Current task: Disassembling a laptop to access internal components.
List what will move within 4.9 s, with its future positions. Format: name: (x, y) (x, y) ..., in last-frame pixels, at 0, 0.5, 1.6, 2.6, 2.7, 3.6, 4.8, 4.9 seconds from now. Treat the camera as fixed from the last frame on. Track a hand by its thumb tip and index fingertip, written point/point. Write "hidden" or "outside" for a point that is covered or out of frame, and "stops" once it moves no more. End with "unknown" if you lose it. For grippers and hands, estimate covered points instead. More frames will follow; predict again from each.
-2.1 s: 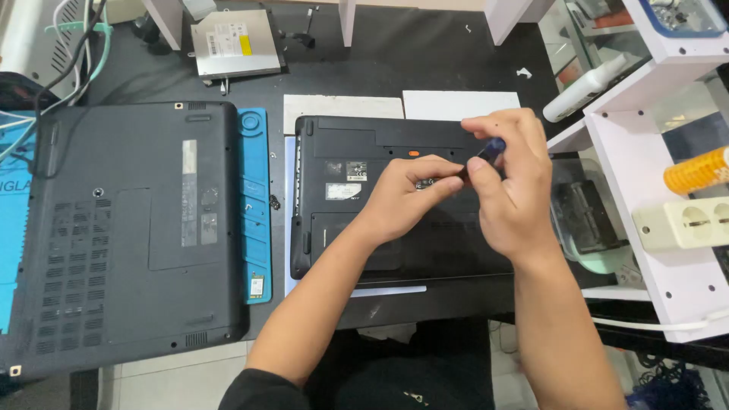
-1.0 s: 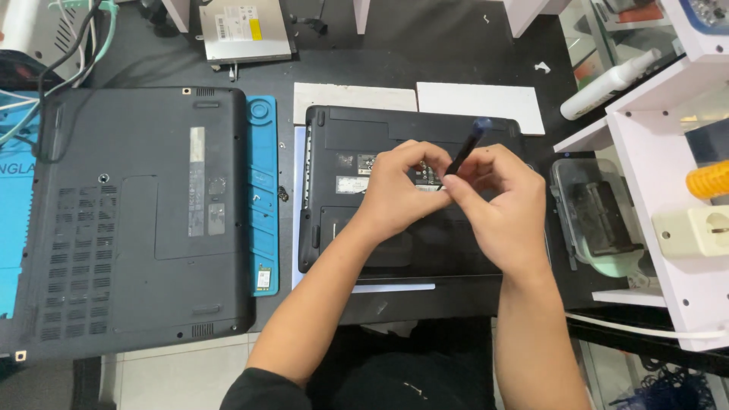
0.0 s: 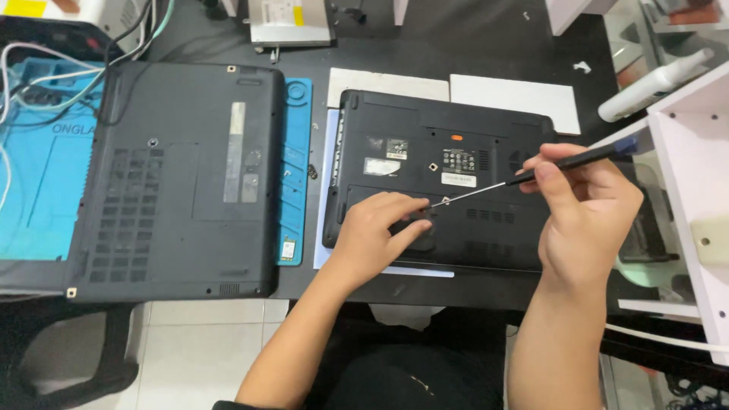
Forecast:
screwdriver with blue cap: (538, 173) (559, 197) (619, 189) (613, 177) (613, 178) (626, 174) (614, 184) (606, 184)
left hand: (427, 226)/(425, 201) (298, 184)/(299, 184) (320, 194)/(312, 185) (584, 196)/(593, 178) (586, 191)/(594, 176) (594, 192)/(609, 176) (605, 199)/(592, 183) (603, 197)/(595, 181)
right hand: (540, 163)/(547, 150) (577, 188)/(579, 181) (619, 188)/(705, 156) (610, 177)/(683, 131) (608, 178)/(679, 131) (635, 151)/(643, 120) (606, 163)/(627, 166) (595, 172)/(622, 169)

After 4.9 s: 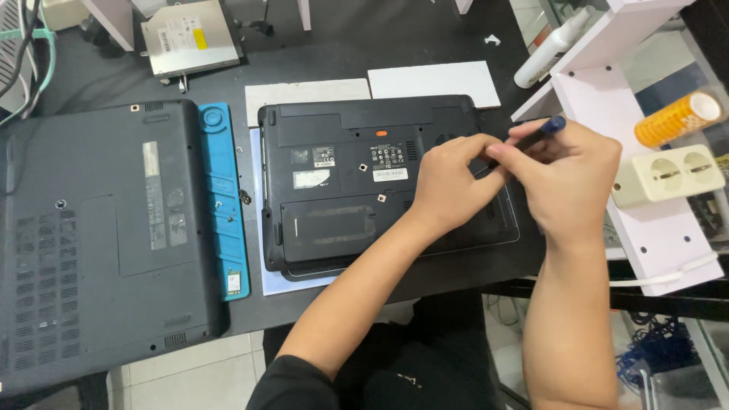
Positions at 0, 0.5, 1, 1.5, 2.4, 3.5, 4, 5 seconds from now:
black Acer laptop: (379, 180) (379, 180) (379, 180) (379, 180) (379, 180) (375, 183) (379, 173) (384, 163)
screwdriver with blue cap: (509, 151) (511, 151) (562, 169) (553, 186) (562, 209) (502, 206) (508, 240) hidden
laptop bottom access panel: (379, 225) (379, 225) (379, 225) (379, 225) (379, 225) (379, 225) (387, 221) (392, 209)
left hand: (511, 164)/(502, 150) (509, 164)/(494, 151) (435, 207)/(443, 170) (380, 211)/(383, 197) (211, 227)/(219, 212) (293, 256)/(257, 226) (320, 260)/(275, 225) (288, 244)/(269, 225)
right hand: (497, 141)/(520, 134) (508, 135)/(521, 123) (569, 151)/(576, 152) (555, 180)/(573, 174) (570, 221)/(587, 217) (507, 216)/(514, 206) (471, 164)/(472, 159) (510, 179)/(485, 156)

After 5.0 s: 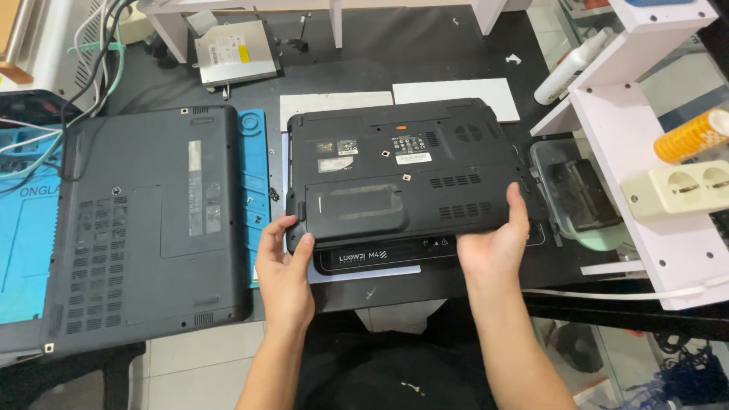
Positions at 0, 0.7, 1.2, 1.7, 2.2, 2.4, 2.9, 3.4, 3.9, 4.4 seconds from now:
black Acer laptop: (404, 171) (439, 184) (442, 230) (388, 195) (303, 179) (342, 198) (383, 207) (396, 197) (401, 191) (393, 192)
screwdriver with blue cap: hidden hidden hidden hidden hidden (517, 178) (495, 157) stops
black and blue laptop battery: (393, 116) (390, 133) (338, 213) (289, 245) (274, 249) (320, 255) (375, 250) (398, 242) (404, 236) (413, 238)
laptop bottom access panel: (410, 208) (471, 207) (526, 244) (462, 135) (342, 102) (374, 128) (396, 152) (389, 143) stops
left hand: (311, 237)/(295, 219) (313, 280)/(313, 262) (336, 184)/(366, 185) (295, 246)/(310, 214) (280, 257)/(268, 223) (322, 263)/(310, 234) (380, 261)/(362, 237) (392, 259)/(406, 263) (385, 248)/(413, 265) (402, 286)/(406, 234)
right hand: (525, 187)/(501, 165) (527, 165)/(510, 152) (573, 166)/(531, 152) (457, 184)/(441, 170) (473, 204)/(476, 207) (516, 191)/(525, 181) (491, 252)/(485, 221) (489, 208)/(494, 179) (490, 190)/(501, 169) (483, 192)/(500, 176)

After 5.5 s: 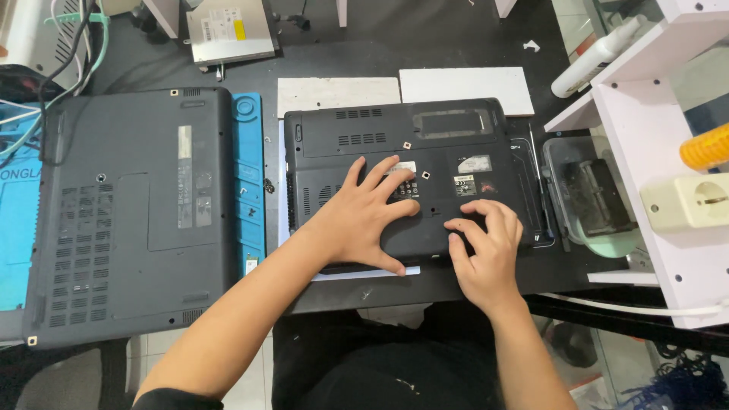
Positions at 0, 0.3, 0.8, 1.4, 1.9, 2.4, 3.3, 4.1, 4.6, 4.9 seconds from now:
black and blue laptop battery: (419, 238) (419, 238) (419, 238) (404, 237) (420, 248) (409, 281) (424, 342) (396, 240) (392, 256) (382, 275)
left hand: (402, 276)/(410, 212) (403, 274)/(408, 211) (400, 276)/(406, 212) (406, 266)/(402, 215) (414, 270)/(402, 215) (370, 299)/(386, 273) (343, 322)/(370, 290) (430, 296)/(429, 276) (323, 254)/(323, 214) (273, 282)/(327, 266)
right hand: (452, 239)/(450, 228) (453, 235)/(451, 225) (427, 223)/(441, 212) (418, 219)/(441, 221) (412, 258)/(445, 237) (425, 282)/(431, 267) (466, 318)/(457, 316) (467, 314)/(439, 279) (485, 270)/(479, 247) (480, 252)/(469, 231)

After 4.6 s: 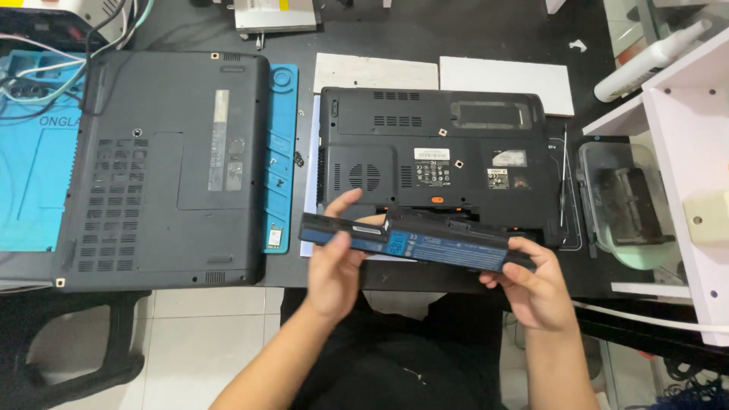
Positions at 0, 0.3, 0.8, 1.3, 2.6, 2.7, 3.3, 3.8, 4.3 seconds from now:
screwdriver with blue cap: (563, 182) (563, 182) (563, 182) (563, 182) (563, 182) (563, 182) (563, 182) (563, 182) (544, 190)
black and blue laptop battery: (419, 243) (409, 260) (387, 232) (116, 154) (110, 159) stops
left hand: (352, 233)/(354, 194) (303, 255)/(354, 246) (338, 296)/(319, 269) (132, 221)/(106, 234) (248, 222)/(211, 196) (325, 239)/(300, 205) (360, 231)/(336, 194) (349, 227)/(327, 195) (337, 217)/(329, 196)
right hand: (509, 267)/(504, 244) (506, 249)/(495, 227) (468, 205)/(450, 193) (434, 230)/(440, 225) (434, 224)/(439, 218) (440, 224)/(445, 217) (518, 226)/(546, 202) (550, 214)/(563, 193) (555, 204)/(561, 192)

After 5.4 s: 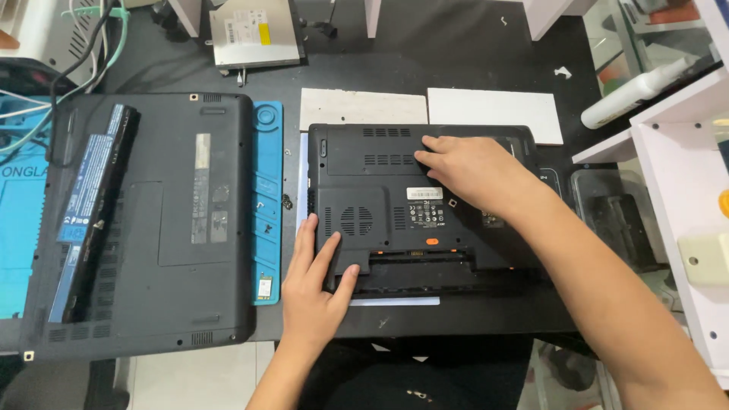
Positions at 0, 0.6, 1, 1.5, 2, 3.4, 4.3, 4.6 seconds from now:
laptop bottom access panel: (419, 149) (426, 148) (424, 146) (427, 106) (424, 98) (158, 216) (152, 200) (147, 201)
left hand: (353, 268)/(335, 235) (352, 267)/(337, 235) (351, 268)/(335, 236) (350, 268)/(334, 237) (350, 268)/(335, 238) (128, 308)/(113, 292) (160, 321)/(106, 311) (144, 337)/(100, 329)
right hand: (435, 175)/(423, 155) (439, 182)/(424, 159) (433, 176)/(426, 166) (427, 93)/(414, 81) (420, 78)/(403, 65) (464, 278)/(470, 265) (440, 302)/(446, 287) (464, 301)/(474, 287)

